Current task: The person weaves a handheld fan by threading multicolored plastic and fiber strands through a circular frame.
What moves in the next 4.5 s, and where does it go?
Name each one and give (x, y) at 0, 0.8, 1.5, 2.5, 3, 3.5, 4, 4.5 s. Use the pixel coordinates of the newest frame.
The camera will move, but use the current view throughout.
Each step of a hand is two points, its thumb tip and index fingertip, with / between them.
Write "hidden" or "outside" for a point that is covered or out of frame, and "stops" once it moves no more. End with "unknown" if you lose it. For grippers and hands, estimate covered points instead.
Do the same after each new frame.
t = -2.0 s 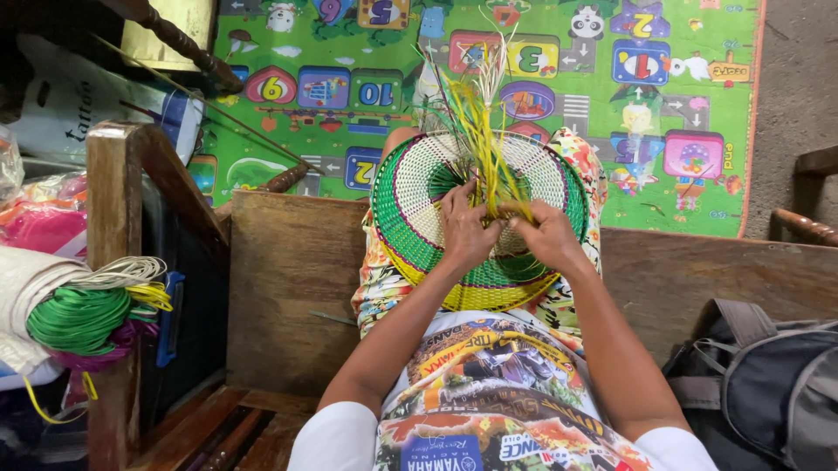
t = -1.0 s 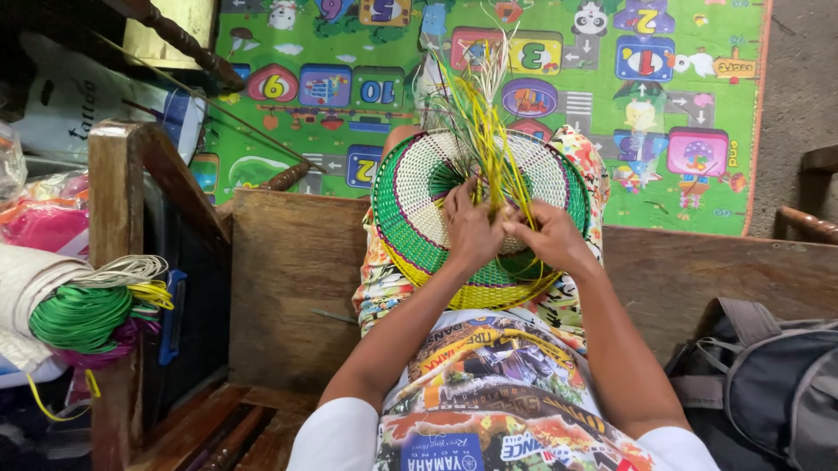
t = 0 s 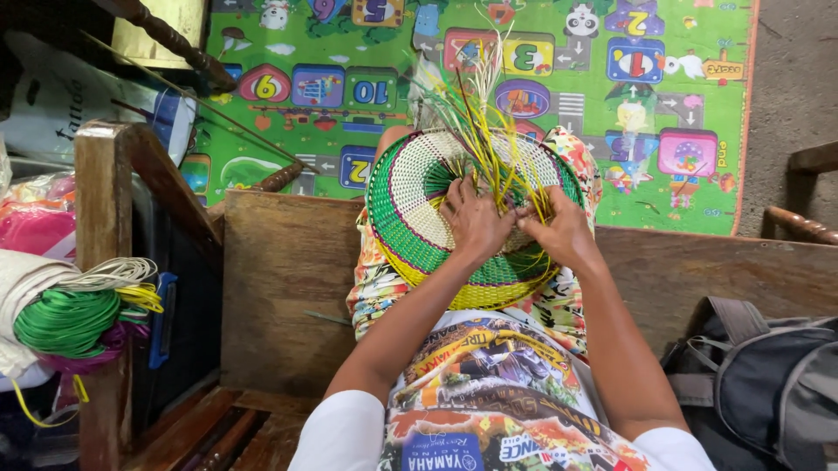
left hand: (518, 212)/(492, 201) (516, 200)/(495, 199) (516, 214)/(506, 206) (517, 206)/(508, 200) (503, 238)/(493, 227) (496, 253)/(495, 240) stops
right hand: (518, 225)/(524, 214) (522, 222)/(528, 221) (523, 209)/(525, 211) (520, 213)/(526, 209) (502, 270)/(499, 263) (517, 255)/(519, 268) (512, 252)/(507, 245) (509, 253)/(503, 241)

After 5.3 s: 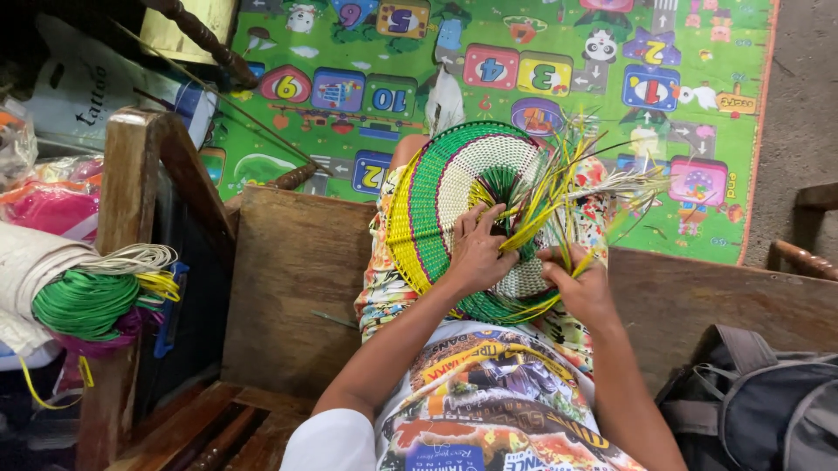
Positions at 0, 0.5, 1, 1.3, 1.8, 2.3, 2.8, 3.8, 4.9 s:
left hand: (518, 254)/(508, 251) (518, 252)/(514, 244) (523, 256)/(515, 244) (525, 254)/(515, 250) (521, 253)/(512, 250) (529, 266)/(518, 257) (528, 258)/(522, 252) (534, 251)/(517, 240) (534, 250)/(517, 236)
right hand: (544, 267)/(545, 256) (533, 259)/(527, 250) (556, 274)/(562, 274) (559, 261)/(564, 268) (538, 262)/(531, 251) (540, 262)/(534, 255) (539, 259)/(540, 259) (541, 258)/(544, 268) (546, 247)/(546, 263)

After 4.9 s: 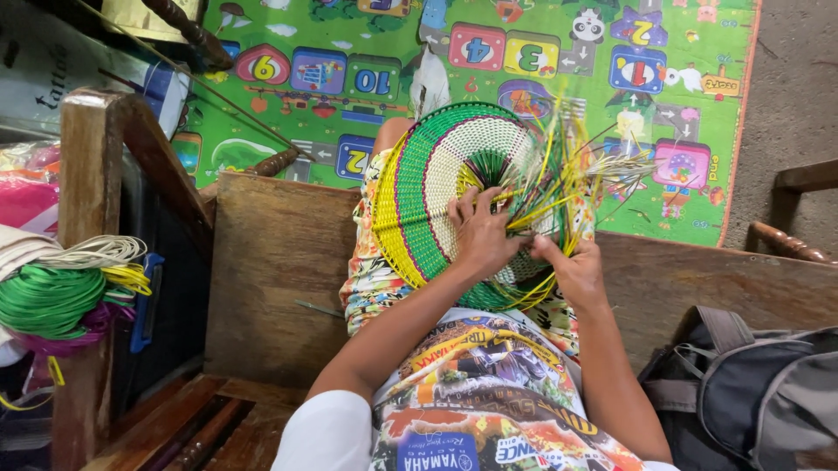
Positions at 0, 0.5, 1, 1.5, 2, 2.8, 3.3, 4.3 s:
left hand: (526, 235)/(508, 221) (518, 234)/(507, 223) (513, 207)/(507, 197) (513, 222)/(500, 195) (529, 225)/(503, 229) (517, 217)/(503, 193) (521, 215)/(510, 225) (522, 203)/(506, 198)
right hand: (539, 232)/(538, 249) (548, 227)/(550, 245) (542, 228)/(539, 245) (532, 230)/(531, 233) (541, 221)/(543, 237) (535, 223)/(538, 217) (545, 215)/(542, 230) (525, 221)/(529, 223)

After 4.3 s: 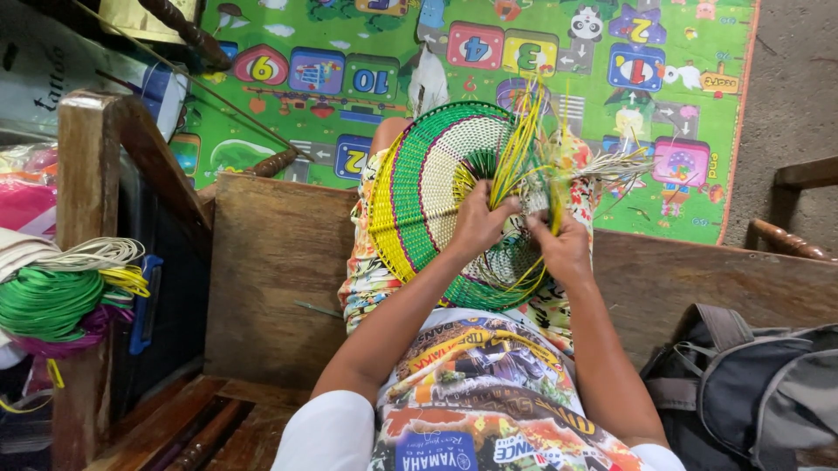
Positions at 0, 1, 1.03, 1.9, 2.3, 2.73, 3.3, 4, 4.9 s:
left hand: (522, 202)/(506, 197) (519, 212)/(512, 215) (519, 212)/(511, 221) (529, 231)/(519, 245) (517, 200)/(515, 212) (526, 192)/(515, 187) (520, 189)/(508, 193) (506, 166)/(504, 162) (448, 142)/(473, 157)
right hand: (525, 219)/(529, 222) (526, 221)/(529, 211) (522, 221)/(528, 211) (522, 226)/(537, 214) (540, 218)/(545, 219) (542, 205)/(549, 220) (537, 211)/(541, 218) (584, 201)/(586, 204) (445, 223)/(452, 204)

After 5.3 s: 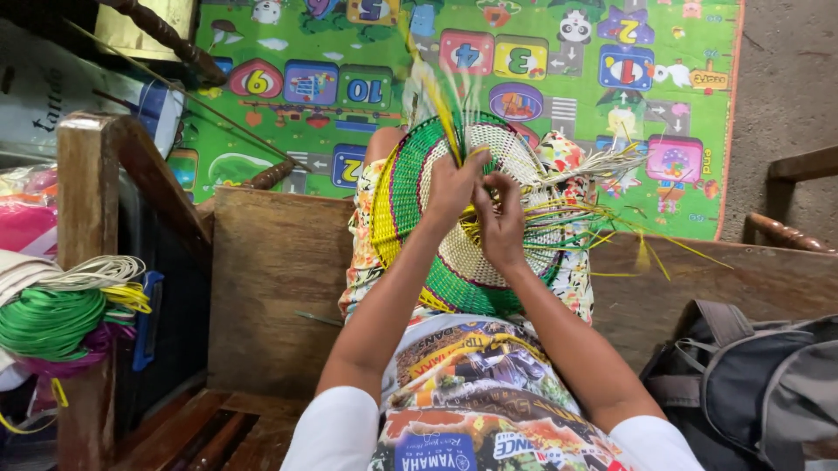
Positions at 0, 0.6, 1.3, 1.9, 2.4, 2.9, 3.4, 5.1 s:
round green, white and yellow woven fan with loose strands: (469, 213) (470, 194) (533, 206) (508, 210) (446, 184) (435, 190) (468, 189) (344, 36)
left hand: (484, 148)/(485, 157) (269, 82)/(320, 83) (539, 229)/(544, 221) (379, 110)/(387, 123) (370, 199)/(371, 188) (331, 204)/(349, 197) (363, 220)/(377, 211) (357, 124)/(368, 82)
right hand: (476, 193)/(491, 179) (537, 199)/(512, 195) (528, 245)/(527, 231) (548, 289)/(550, 303) (492, 290)/(493, 277) (552, 243)/(579, 212) (554, 230)/(590, 186) (604, 210)/(602, 195)

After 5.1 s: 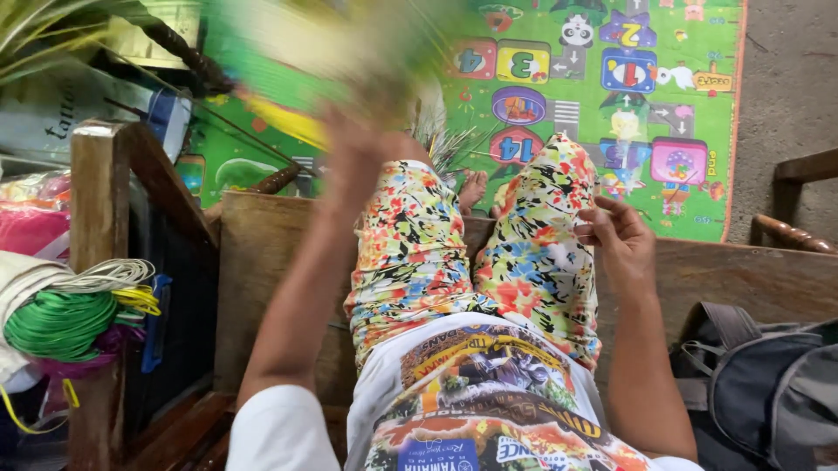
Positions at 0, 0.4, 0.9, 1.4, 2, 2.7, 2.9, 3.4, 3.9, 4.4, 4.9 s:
round green, white and yellow woven fan with loose strands: (343, 46) (475, 214) (479, 220) (480, 208) (472, 219) (480, 215) (478, 215) stops
left hand: (357, 132)/(367, 90) (476, 315)/(509, 289) (513, 162)/(515, 130) (470, 138)/(470, 135) (477, 236)/(484, 225) (475, 224)/(479, 220) (492, 228)/(481, 213) (480, 221)/(475, 220) (482, 226)/(476, 225) (491, 222)/(475, 224) (498, 219)/(487, 218)
right hand: (600, 214)/(599, 199) (583, 214)/(590, 197) (584, 215)/(591, 192) (524, 210)/(536, 197) (493, 163)/(506, 164) (475, 227)/(482, 216) (481, 260)/(489, 255) (483, 232)/(489, 231) (484, 224)/(493, 226) (504, 222)/(515, 220) (509, 229)/(508, 222)

